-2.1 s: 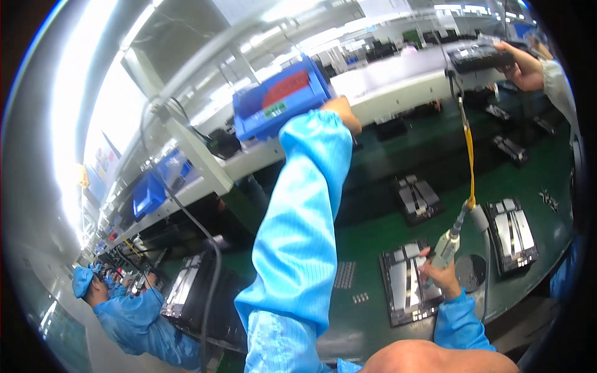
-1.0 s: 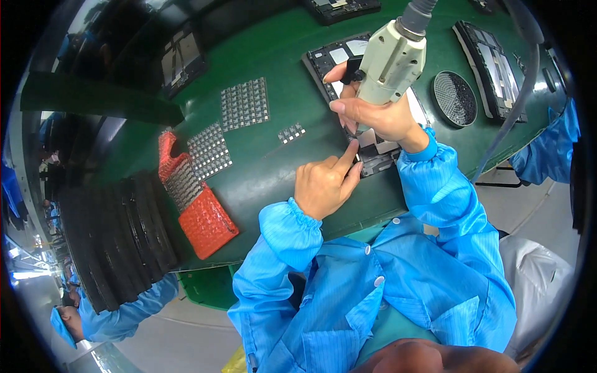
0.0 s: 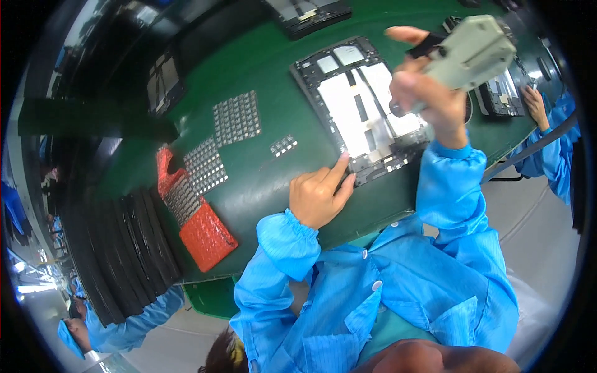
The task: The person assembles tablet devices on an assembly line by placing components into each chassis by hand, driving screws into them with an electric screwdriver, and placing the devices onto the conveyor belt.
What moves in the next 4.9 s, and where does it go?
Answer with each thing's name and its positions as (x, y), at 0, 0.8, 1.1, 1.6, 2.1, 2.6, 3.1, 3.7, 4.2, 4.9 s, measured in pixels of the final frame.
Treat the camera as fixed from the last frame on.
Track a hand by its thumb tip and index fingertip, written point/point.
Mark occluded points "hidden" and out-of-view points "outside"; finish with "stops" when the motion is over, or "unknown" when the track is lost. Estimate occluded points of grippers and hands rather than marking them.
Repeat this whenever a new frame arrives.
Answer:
electric screwdriver: (468, 56) (469, 54) (470, 57) (494, 69) (405, 81) (406, 99) (458, 57) (338, 119) (326, 122) (430, 50)
open tablet chassis: (362, 110) (362, 110) (362, 110) (362, 110) (362, 110) (362, 110) (357, 93) (295, 4) (280, 13) (280, 13)
open tablet chassis: (310, 11) (310, 11) (310, 11) (310, 11) (310, 11) (310, 11) (310, 11) (310, 11) (243, 24) (328, 67)
left hand: (346, 180)/(344, 158) (361, 183)/(362, 161) (358, 192)/(362, 181) (368, 185)/(377, 171) (383, 188)/(385, 177) (383, 189)/(386, 178) (362, 164)/(368, 145) (303, 35)/(299, 19) (217, 73)/(217, 50) (282, 108)/(276, 82)
right hand: (398, 78)/(390, 40) (435, 64)/(436, 51) (435, 65)/(437, 54) (445, 73)/(440, 48) (344, 128)/(336, 97) (344, 143)/(341, 118) (425, 101)/(394, 54) (332, 165)/(312, 136) (340, 158)/(324, 134) (396, 64)/(401, 48)

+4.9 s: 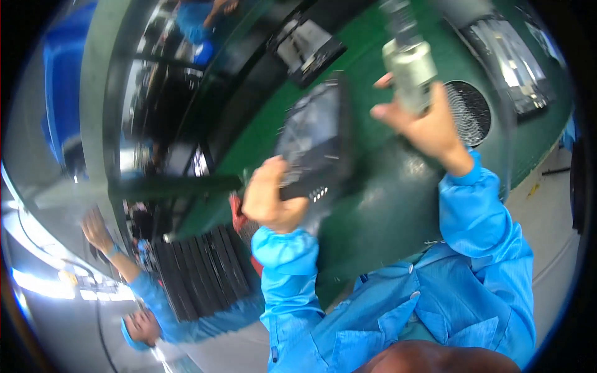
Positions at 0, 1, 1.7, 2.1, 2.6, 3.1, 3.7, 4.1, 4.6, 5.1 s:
electric screwdriver: (410, 75) (432, 67) (418, 66) (417, 72) (499, 46) (479, 59) (450, 71) (449, 71) (479, 67) (469, 81)
open tablet chassis: (314, 138) (377, 154) stops
small circuit board strip: (319, 195) (327, 184) (320, 188) stops
left hand: (294, 175)/(281, 160) (326, 193)/(319, 187) (322, 188)/(315, 191) (368, 187)/(364, 190) (435, 161)/(439, 154) (444, 187)/(447, 182) (407, 218)/(402, 222) (358, 214)/(355, 210) (361, 207)/(359, 204) (368, 194)/(363, 189)
right hand: (376, 110)/(382, 86) (401, 98)/(397, 74) (394, 103)/(389, 79) (385, 115)/(382, 79) (457, 65)/(455, 39) (436, 93)/(436, 72) (414, 106)/(416, 89) (415, 108)/(415, 91) (432, 99)/(425, 66) (419, 113)/(408, 76)

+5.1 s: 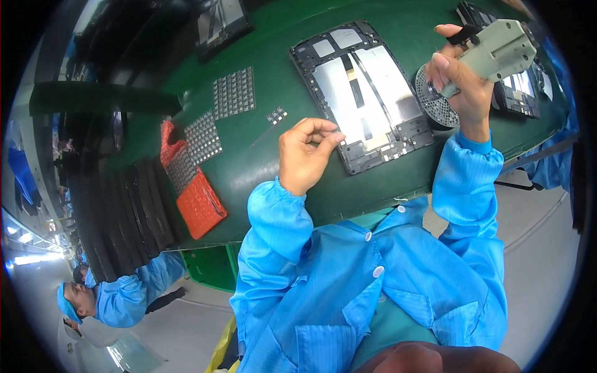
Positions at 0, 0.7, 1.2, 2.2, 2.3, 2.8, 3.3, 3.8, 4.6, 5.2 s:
electric screwdriver: (497, 52) (371, 53) (374, 75) (467, 35) (464, 35) (467, 41) (464, 57) (384, 77) (457, 52) (421, 76)
open tablet chassis: (362, 97) (362, 97) (362, 97) (362, 97) (362, 97) (362, 97) (362, 97) (362, 97) (362, 97) (351, 47)
small circuit board strip: (277, 116) (277, 116) (277, 116) (280, 126) (279, 126) (277, 130) (280, 131) (280, 131) (274, 129) (274, 129)
left hand: (339, 134)/(334, 128) (351, 158)/(344, 140) (353, 159)/(345, 143) (282, 129)/(274, 124) (282, 131)/(274, 124) (275, 137)/(270, 127) (274, 136)/(270, 123) (281, 137)/(275, 122) (334, 146)/(327, 134) (302, 96)/(318, 81)
right hand: (441, 55)/(436, 24) (308, 107)/(303, 71) (312, 121)/(311, 96) (422, 47)/(425, 30) (422, 48)/(424, 33) (421, 51)/(426, 39) (384, 82)/(382, 45) (317, 130)/(309, 96) (383, 79)/(374, 35) (352, 112)/(347, 72)

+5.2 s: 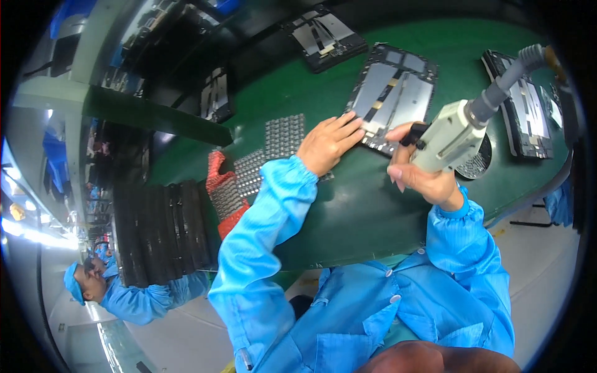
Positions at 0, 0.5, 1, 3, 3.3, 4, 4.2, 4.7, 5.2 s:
electric screwdriver: (449, 138) (408, 160) (384, 141) hidden hidden (514, 101) (506, 103) (492, 103) (506, 105)
open tablet chassis: (392, 99) (403, 32) (374, 46) stops
open tablet chassis: (325, 37) (325, 37) (339, 25) (400, 144) stops
small circuit board strip: (326, 176) hidden hidden (342, 163) (351, 162) (335, 169) stops
left hand: (347, 145)/(363, 132) (401, 69)/(397, 60) (324, 69)/(327, 42) (343, 172)/(332, 162) (342, 173)/(331, 165) (412, 208)/(409, 208) (422, 205)/(420, 203) (389, 186)/(386, 182) (371, 181)/(368, 175)
right hand: (392, 168)/(390, 132) (374, 187)/(370, 157) (375, 174)/(372, 147) unknown

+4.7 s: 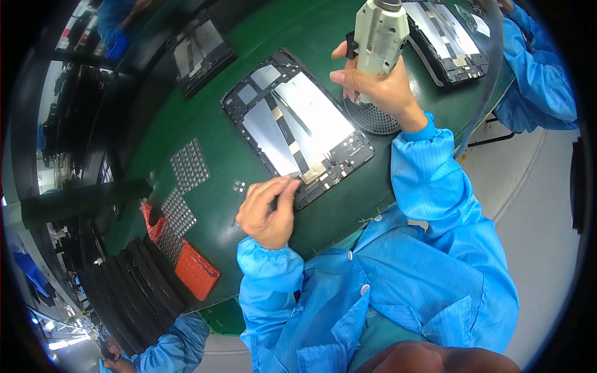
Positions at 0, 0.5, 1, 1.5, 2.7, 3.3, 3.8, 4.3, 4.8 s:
electric screwdriver: (380, 39) (398, 34) (395, 37) (398, 36) (262, 104) (353, 34) (391, 34) (378, 39) (360, 53)
left hand: (294, 184)/(286, 183) (276, 185)/(272, 179) (279, 175)/(275, 171) (290, 187)/(281, 177) (304, 192)/(289, 176) (303, 191)/(290, 175) (297, 195)/(285, 177) (299, 203)/(288, 186) (309, 195)/(296, 180)
right hand: (332, 75)/(333, 57) (347, 68)/(343, 39) (345, 73)/(339, 43) (346, 68)/(342, 39) (236, 165)/(228, 139) (293, 88)/(277, 48) (344, 66)/(346, 44) (336, 72)/(336, 54) (286, 117)/(278, 80)

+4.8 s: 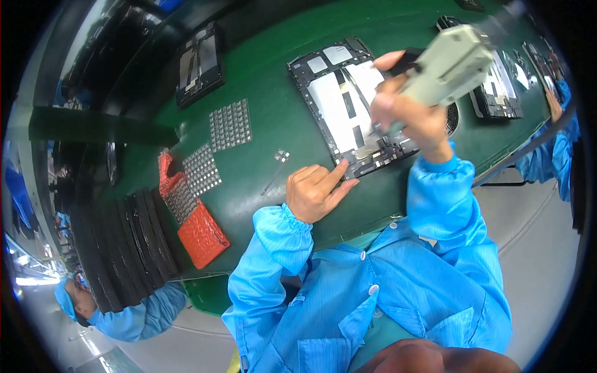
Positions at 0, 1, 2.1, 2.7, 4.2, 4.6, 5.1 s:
electric screwdriver: (450, 67) (369, 101) (364, 86) (392, 55) (419, 40) stops
open tablet chassis: (353, 108) (353, 108) (278, 15) (267, 34) (267, 34) hidden hidden
small circuit board strip: (282, 156) (282, 156) (282, 156) (282, 156) (311, 140) (306, 113) (296, 133)
left hand: (347, 183)/(342, 164) (353, 186)/(349, 164) (283, 48)/(271, 38) (351, 124)/(335, 102) (304, 144)/(304, 135) (284, 128)/(275, 128) (296, 144)/(298, 148)
right hand: (375, 97)/(373, 63) (314, 145)/(310, 120) (334, 116)/(331, 89) (356, 84)/(353, 63) (321, 142)/(312, 130) (314, 109)/(312, 112) (301, 131)/(301, 133)

